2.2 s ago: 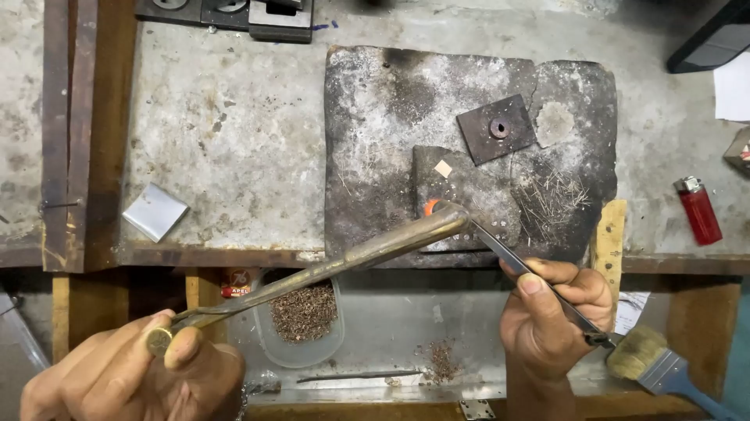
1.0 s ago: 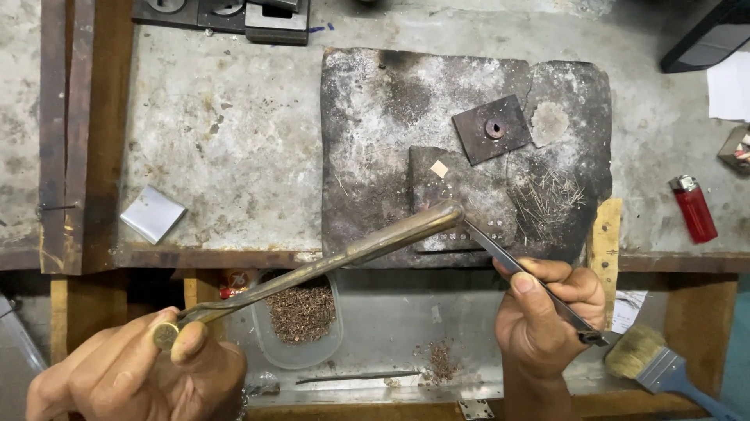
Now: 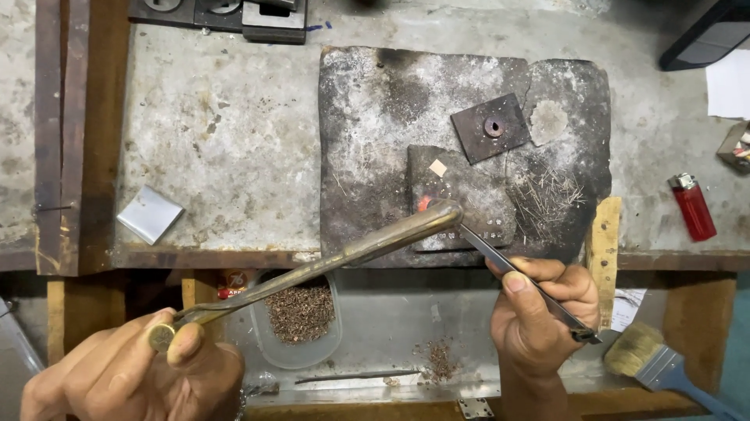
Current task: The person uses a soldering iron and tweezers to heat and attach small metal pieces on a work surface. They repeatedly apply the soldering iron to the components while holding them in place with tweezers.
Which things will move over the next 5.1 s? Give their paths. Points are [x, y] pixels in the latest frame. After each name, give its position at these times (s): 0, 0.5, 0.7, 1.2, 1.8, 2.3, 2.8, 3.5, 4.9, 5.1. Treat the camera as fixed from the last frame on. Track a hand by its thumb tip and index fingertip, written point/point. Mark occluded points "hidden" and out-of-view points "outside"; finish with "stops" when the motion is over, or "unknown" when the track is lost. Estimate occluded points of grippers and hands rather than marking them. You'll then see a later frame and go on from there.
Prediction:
brass soldering torch: [314, 269] [314, 269] [314, 269] [309, 268] [296, 266] [305, 265] [312, 264] [325, 255] stops
left hand: [167, 318]/[177, 326] [164, 301]/[187, 362] [160, 312]/[182, 364] [160, 301]/[184, 367] [157, 318]/[151, 318] [159, 314]/[165, 323] [171, 313]/[162, 318] [183, 300]/[199, 319] [181, 300]/[197, 312] [184, 291]/[205, 364]
right hand: [515, 278]/[544, 289] [512, 277]/[541, 287] [511, 279]/[540, 287] [511, 279]/[540, 288] [541, 284]/[570, 290] [522, 296]/[558, 307] [518, 290]/[555, 308] [532, 274]/[563, 288] [522, 272]/[553, 286] [522, 271]/[551, 285]

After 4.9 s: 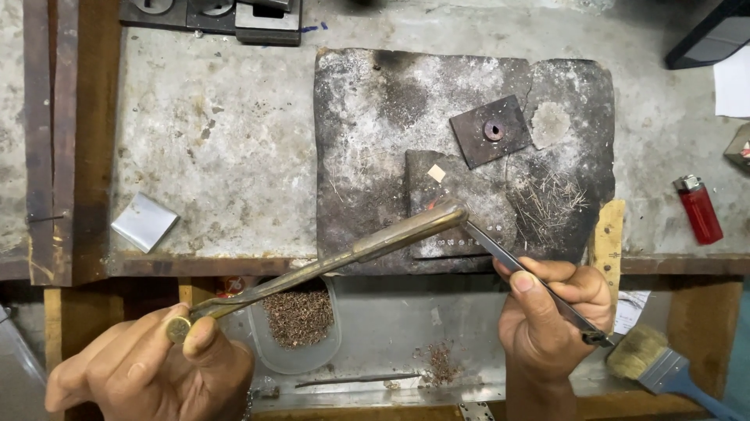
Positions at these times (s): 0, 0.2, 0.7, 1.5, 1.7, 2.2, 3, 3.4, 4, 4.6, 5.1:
brass soldering torch: [325, 265] [326, 265] [325, 264] [284, 266] [285, 267] [291, 270] [295, 270] [297, 269] [305, 268] [318, 257] [321, 261]
steel tweezers: [536, 283] [536, 283] [536, 283] [546, 294] [548, 298] [562, 300] [567, 301] [559, 301] [562, 301] [540, 283] [538, 283]
left hand: [173, 314]/[190, 325] [175, 304]/[198, 378] [170, 309]/[198, 375] [131, 339]/[122, 324] [133, 343]/[120, 327] [153, 338]/[126, 324] [159, 324]/[136, 328] [162, 320]/[145, 324] [161, 324]/[145, 323] [181, 298]/[201, 361] [177, 298]/[200, 371]
right hand: [523, 278]/[555, 293] [523, 277]/[553, 292] [523, 278]/[554, 293] [536, 294]/[571, 304] [533, 303]/[571, 311] [546, 303]/[584, 316] [549, 302]/[587, 316] [541, 302]/[580, 317] [545, 304]/[581, 316] [533, 286]/[566, 296] [529, 278]/[555, 290]

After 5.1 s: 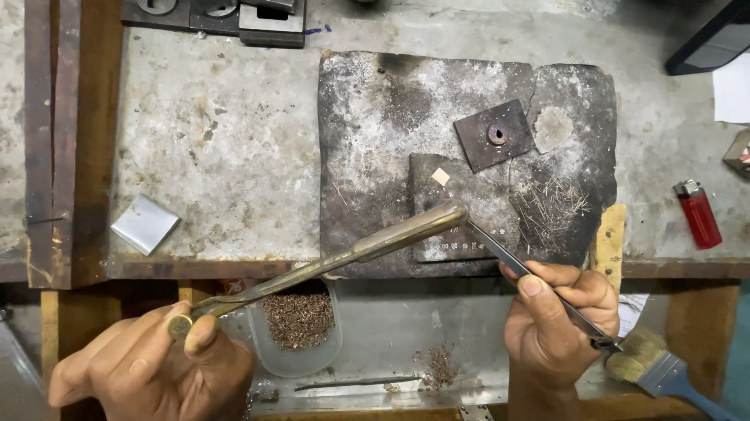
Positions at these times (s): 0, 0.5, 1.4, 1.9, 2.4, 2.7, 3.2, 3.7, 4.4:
left hand: [180, 301]/[204, 375] [179, 305]/[204, 349] [176, 315]/[200, 335] [179, 304]/[209, 356] [178, 310]/[198, 330] [189, 311]/[175, 303] [179, 312]/[191, 322] [179, 315]/[177, 309] [187, 309]/[196, 322]

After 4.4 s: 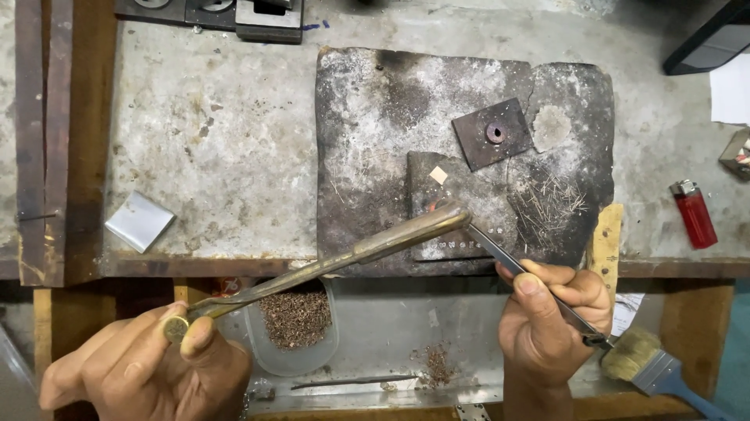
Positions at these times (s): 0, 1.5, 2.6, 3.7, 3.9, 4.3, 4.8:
brass soldering torch: [327, 265] [283, 268] [276, 274] [293, 277] [292, 277] [303, 271] [313, 265]
steel tweezers: [537, 284] [525, 297] [632, 274] [624, 166] [624, 163] [605, 245] [545, 277]
left hand: [180, 309]/[190, 321] [130, 345]/[108, 326] [115, 333]/[141, 361] [151, 330]/[147, 335] [149, 340]/[129, 336] [157, 326]/[170, 334] [165, 315]/[198, 339]
right hand: [530, 282]/[555, 294] [505, 304]/[537, 308] [575, 255]/[629, 271] [559, 170]/[612, 179] [557, 170]/[604, 182] [573, 244]/[611, 242] [547, 276]/[560, 275]

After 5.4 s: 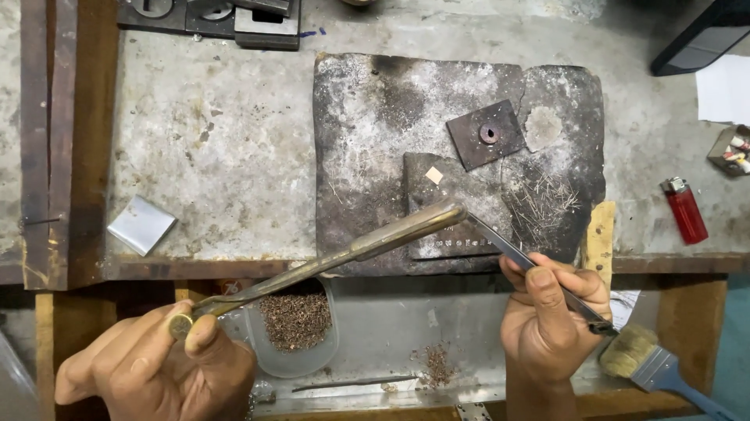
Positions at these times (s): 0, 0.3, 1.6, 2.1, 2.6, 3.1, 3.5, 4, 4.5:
brass soldering torch: [325, 262] [319, 259] [292, 253] [302, 233] [315, 236] [310, 245] [314, 244] [318, 247] [317, 251]
left hand: [191, 312]/[178, 310] [179, 309]/[169, 300] [147, 319]/[153, 324] [115, 272]/[149, 300] [149, 276]/[146, 273] [151, 286]/[155, 291] [151, 287]/[150, 285] [169, 291]/[151, 291] [167, 302]/[154, 296]

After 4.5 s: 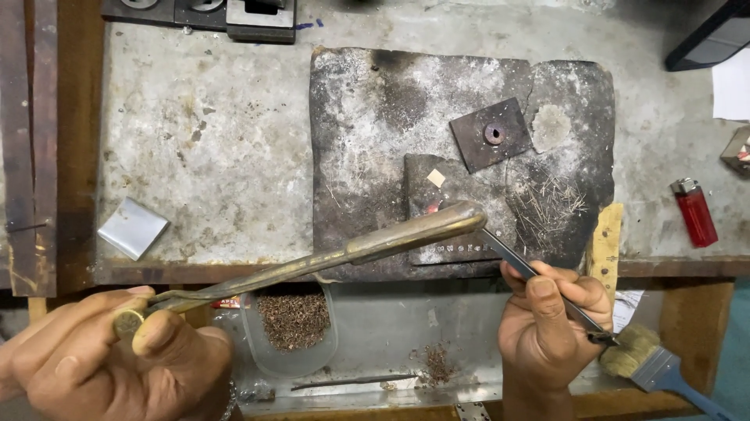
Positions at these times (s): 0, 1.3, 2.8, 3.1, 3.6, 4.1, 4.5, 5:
brass soldering torch: [312, 263] [310, 265] [271, 267] [258, 295] [273, 325] [285, 337] [301, 319] [298, 317]
steel tweezers: [546, 284] [544, 286] [536, 277] [540, 298] [538, 305] [538, 316] stops
left hand: [151, 326]/[141, 312] [141, 314]/[154, 308] [84, 331]/[80, 325] [34, 371]/[74, 354] [66, 388]/[76, 364] [84, 405]/[94, 378] [128, 379]/[148, 348] [119, 379]/[113, 357]
right hand: [542, 281]/[555, 289] [536, 280]/[550, 288] [541, 283]/[560, 285] [541, 306]/[560, 305] [539, 316]/[559, 313] [534, 327]/[555, 325] stops

